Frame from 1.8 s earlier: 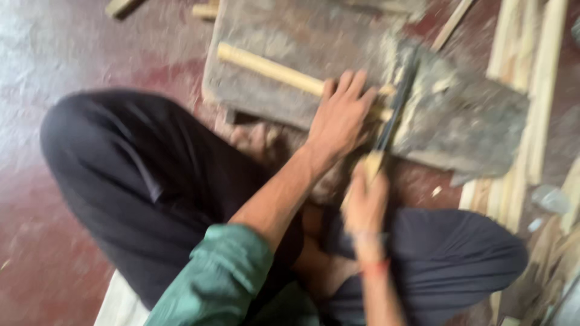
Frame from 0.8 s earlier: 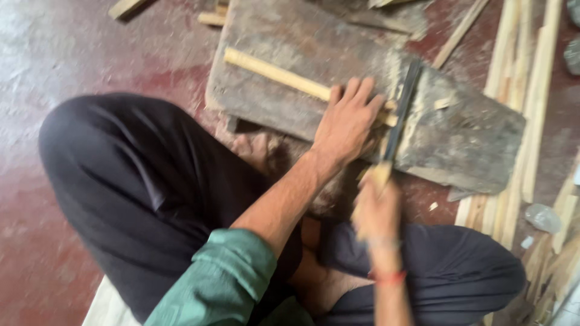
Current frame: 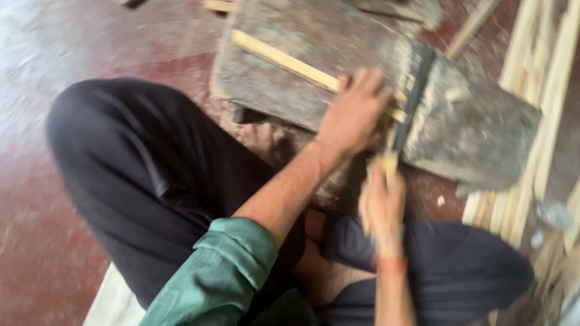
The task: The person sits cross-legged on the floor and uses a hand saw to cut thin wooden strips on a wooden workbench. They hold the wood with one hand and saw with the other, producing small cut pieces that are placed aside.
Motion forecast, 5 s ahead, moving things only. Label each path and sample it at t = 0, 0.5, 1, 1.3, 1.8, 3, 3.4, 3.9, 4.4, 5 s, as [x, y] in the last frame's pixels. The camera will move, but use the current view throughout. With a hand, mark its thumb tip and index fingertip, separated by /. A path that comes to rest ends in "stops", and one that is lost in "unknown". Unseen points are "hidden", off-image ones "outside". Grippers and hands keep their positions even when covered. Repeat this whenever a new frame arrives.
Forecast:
hand saw with wooden handle: [399, 136] [383, 157] [369, 196] [375, 181] [385, 172] [393, 139] [361, 150] [352, 185] [358, 154] [339, 197]
thin pale wooden strip: [318, 77] [310, 88] [313, 100] [311, 99] [321, 91] [320, 84] [318, 79] [301, 97] [314, 88] [307, 107]
left hand: [373, 134]/[377, 105] [371, 139]/[384, 102] [369, 141]/[380, 105] [369, 144]/[380, 107] [373, 136]/[385, 106] [362, 149]/[372, 114] [357, 140]/[377, 101] [352, 134]/[371, 102] [343, 135]/[363, 99] [348, 134]/[365, 114]
right hand: [373, 172]/[366, 189] [360, 192]/[351, 201] [353, 204]/[348, 201] [355, 204]/[348, 206] [360, 194]/[354, 198] [356, 184]/[347, 198] [325, 195]/[325, 200] [344, 195]/[346, 189] [335, 188]/[333, 188] [331, 204]/[333, 199]

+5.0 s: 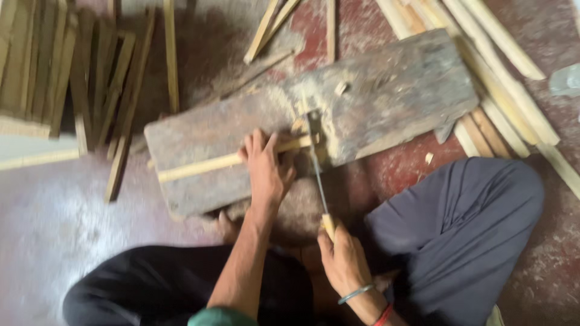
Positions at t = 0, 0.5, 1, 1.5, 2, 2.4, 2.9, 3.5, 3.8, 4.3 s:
hand saw with wooden handle: [323, 195] [320, 138] [312, 139] [322, 174] [318, 130] [321, 155] [330, 187] [330, 182] [329, 180] [333, 193]
thin pale wooden strip: [238, 158] [243, 139] [231, 136] [239, 144] [235, 124] [235, 133] [235, 150] [236, 137] [233, 147] [235, 145]
left hand: [291, 145]/[287, 123] [297, 140]/[290, 124] [292, 146]/[277, 114] [290, 133]/[281, 111] [293, 124]/[286, 112] [289, 134]/[277, 111] [291, 136]/[280, 114] [289, 134]/[282, 120] [288, 136]/[284, 118] [283, 136]/[284, 122]
right hand: [316, 206]/[322, 198] [316, 180]/[322, 186] [311, 178]/[319, 174] [316, 198]/[325, 194] [317, 179]/[326, 186] [327, 201]/[329, 199] [329, 213]/[335, 204] [329, 215]/[335, 208] [326, 211]/[331, 210] [328, 216]/[334, 210]

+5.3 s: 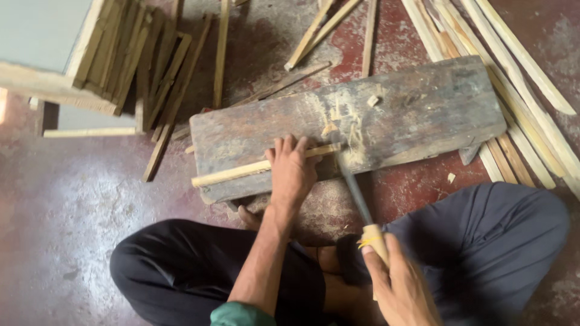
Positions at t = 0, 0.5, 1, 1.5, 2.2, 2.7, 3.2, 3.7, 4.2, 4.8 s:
hand saw with wooden handle: [364, 213] [412, 145] [393, 138] [393, 138] [349, 156] [333, 151] [335, 157] [335, 162] [340, 160] [371, 238]
thin pale wooden strip: [266, 166] [265, 177] [263, 177] [266, 175] [269, 158] stops
left hand: [315, 154]/[316, 145] [315, 166]/[314, 164] [324, 178]/[315, 170] [323, 170]/[320, 163] [325, 148]/[322, 139] [325, 145]/[321, 136] [322, 146]/[321, 134] [323, 146]/[319, 133] [321, 150]/[319, 133] [326, 147]/[320, 140]
right hand: [368, 254]/[375, 248] [397, 166]/[429, 142] [334, 177]/[335, 162] [346, 172]/[358, 144] [352, 188]/[362, 175] [339, 183]/[349, 169] [338, 188]/[348, 183] [335, 191]/[345, 185] [345, 193]/[355, 186] [373, 268]/[378, 255]

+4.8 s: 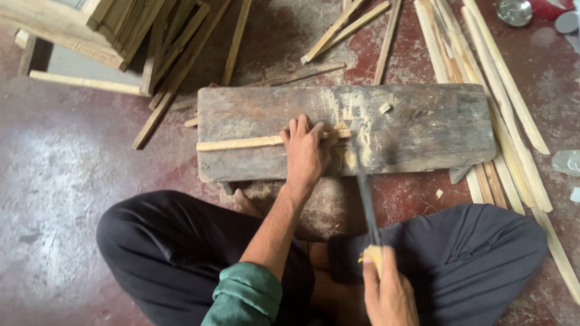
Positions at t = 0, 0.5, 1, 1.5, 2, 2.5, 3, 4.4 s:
hand saw with wooden handle: [372, 228] [347, 151] [346, 174] [346, 162] [354, 184] [350, 164] [349, 184] [350, 169]
thin pale wooden strip: [275, 140] [270, 141] [272, 146] [275, 145] [287, 146] [282, 144] stops
left hand: [332, 139]/[326, 132] [329, 145]/[327, 127] [331, 145]/[328, 135] [328, 149]/[331, 135] [331, 162]/[331, 140] [334, 154]/[335, 138] [329, 158]/[324, 129] [334, 164]/[327, 129]
right hand: [367, 258]/[372, 247] [343, 180]/[350, 175] [339, 195]/[348, 192] [340, 195]/[350, 180] [345, 203]/[350, 190] [346, 199]/[348, 195] [338, 212]/[352, 193] [341, 209]/[353, 194]

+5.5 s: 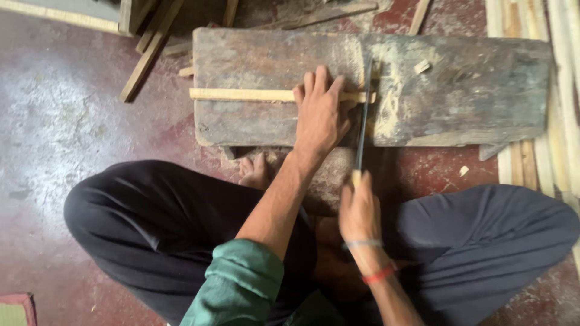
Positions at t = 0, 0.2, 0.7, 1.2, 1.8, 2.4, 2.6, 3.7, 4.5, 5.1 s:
hand saw with wooden handle: [360, 154] [359, 183] [359, 150] [361, 182] [361, 182] [355, 161] [357, 165] [360, 170] [364, 141] [358, 142]
thin pale wooden strip: [283, 95] [282, 104] [280, 98] [283, 114] [278, 104] [275, 110] [277, 110] [272, 114] [287, 137] [281, 138]
left hand: [347, 123]/[341, 91] [345, 121]/[341, 93] [343, 127]/[338, 95] [342, 130]/[336, 89] [337, 121]/[334, 89] [340, 115]/[338, 102] [335, 125]/[339, 95] [332, 113]/[332, 101] [337, 140]/[343, 123] [339, 131]/[346, 122]
right hand: [347, 199]/[358, 188] [346, 209]/[365, 192] [349, 189]/[366, 174] [347, 198]/[366, 179] [348, 208]/[353, 201] [362, 197]/[355, 199] [364, 194]/[360, 195] [369, 186]/[357, 191] [364, 177]/[357, 182] [363, 179]/[357, 185]

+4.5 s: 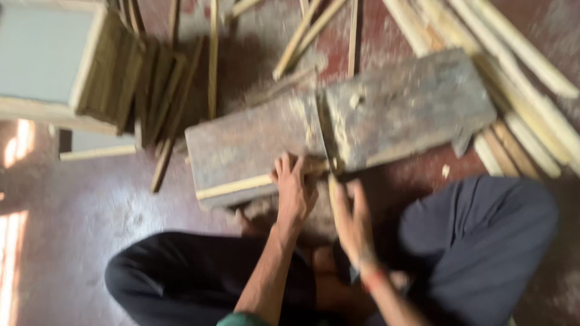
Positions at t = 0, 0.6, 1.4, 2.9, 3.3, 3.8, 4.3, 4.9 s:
hand saw with wooden handle: [330, 165] [335, 167] [324, 186] [333, 194] [329, 195] [329, 195] [336, 189] [326, 171]
thin pale wooden strip: [266, 179] [267, 181] [247, 183] [248, 173] [247, 174] [250, 170] [255, 167] [257, 166]
left hand: [310, 170]/[309, 156] [313, 162]/[316, 154] [297, 163]/[297, 151] [299, 162]/[295, 148] [297, 164]/[289, 149] [298, 157]/[292, 145] [300, 157]/[298, 145] [301, 166]/[290, 141]
right hand: [337, 196]/[337, 202] [349, 197]/[349, 204] [338, 194]/[341, 201] [355, 209]/[349, 203] [365, 107]/[369, 85] [328, 155]/[326, 119] [335, 212]/[350, 200] [326, 189]/[328, 190]

